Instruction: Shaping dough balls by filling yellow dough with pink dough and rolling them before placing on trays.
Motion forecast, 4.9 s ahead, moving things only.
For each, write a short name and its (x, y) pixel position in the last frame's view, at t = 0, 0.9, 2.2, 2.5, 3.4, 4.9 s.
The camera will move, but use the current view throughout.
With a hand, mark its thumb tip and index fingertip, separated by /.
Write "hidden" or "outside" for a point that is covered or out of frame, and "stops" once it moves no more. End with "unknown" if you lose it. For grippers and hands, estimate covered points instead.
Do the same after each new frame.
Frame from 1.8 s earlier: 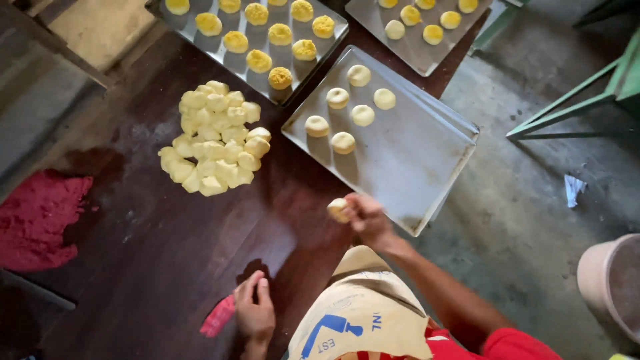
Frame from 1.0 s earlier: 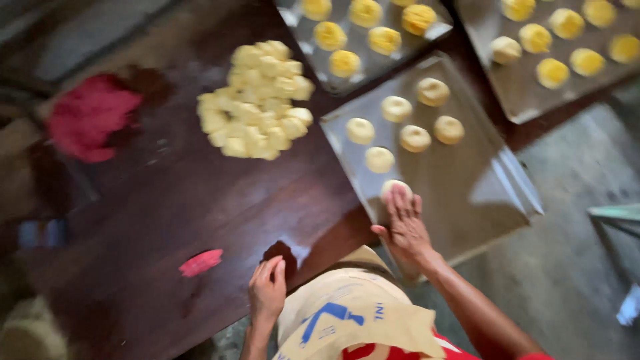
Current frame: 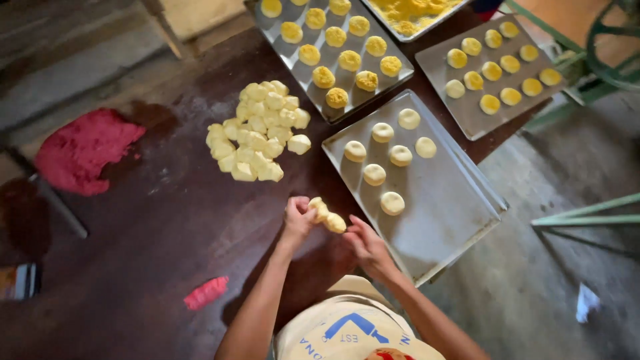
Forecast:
yellow dough piece: (327, 216) (229, 281) (262, 271) (335, 249) (289, 259) (317, 236)
pinch of pink dough filling: hidden hidden (274, 273) (340, 253) hidden hidden
left hand: (316, 209)/(308, 200) (227, 281)/(243, 286) (276, 269)/(268, 257) (338, 257)/(327, 238) (291, 274)/(291, 274) (317, 242)/(317, 244)
right hand: (349, 235)/(350, 217) (231, 282)/(223, 280) (272, 284)/(263, 276) (342, 266)/(330, 235) (300, 270)/(293, 265) (320, 253)/(313, 238)

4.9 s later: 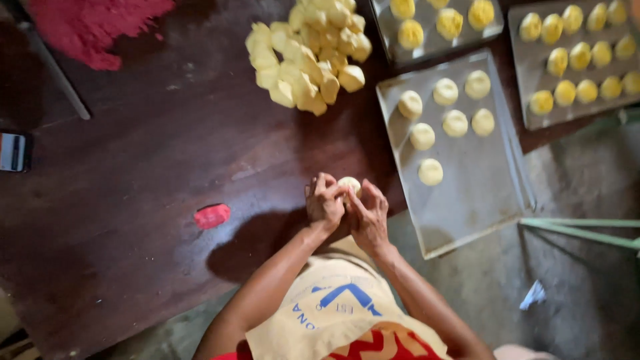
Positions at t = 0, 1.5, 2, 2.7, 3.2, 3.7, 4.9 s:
yellow dough piece: (348, 187) (453, 214) (451, 205) (431, 201) stops
yellow dough piece: hidden hidden hidden hidden (387, 130) (367, 215) (203, 215)
small pink dough strip: (212, 216) (212, 216) (212, 216) (212, 216) (212, 216) (212, 216) (237, 220)
left hand: (344, 192)/(344, 195) (295, 200)/(298, 194) (406, 211)/(411, 224) (372, 132)/(370, 133) (375, 127)/(385, 120) (360, 211)/(359, 210) (199, 213)/(202, 211)
right hand: (349, 205)/(348, 189) (449, 221)/(466, 214) (434, 230)/(449, 203) (459, 215)/(448, 201) (430, 212)/(422, 196) (368, 216)/(369, 219) (233, 221)/(239, 221)

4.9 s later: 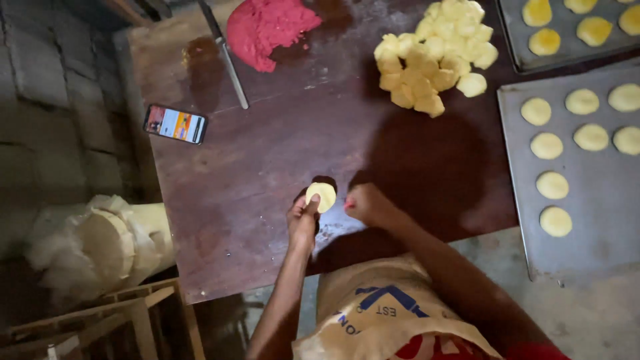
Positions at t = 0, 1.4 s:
yellow dough piece: (320, 196) (473, 217)
small pink dough strip: (350, 204) (361, 188)
left hand: (318, 194)/(319, 192) (458, 219)/(459, 210)
right hand: (343, 206)/(348, 207) (468, 223)/(468, 203)

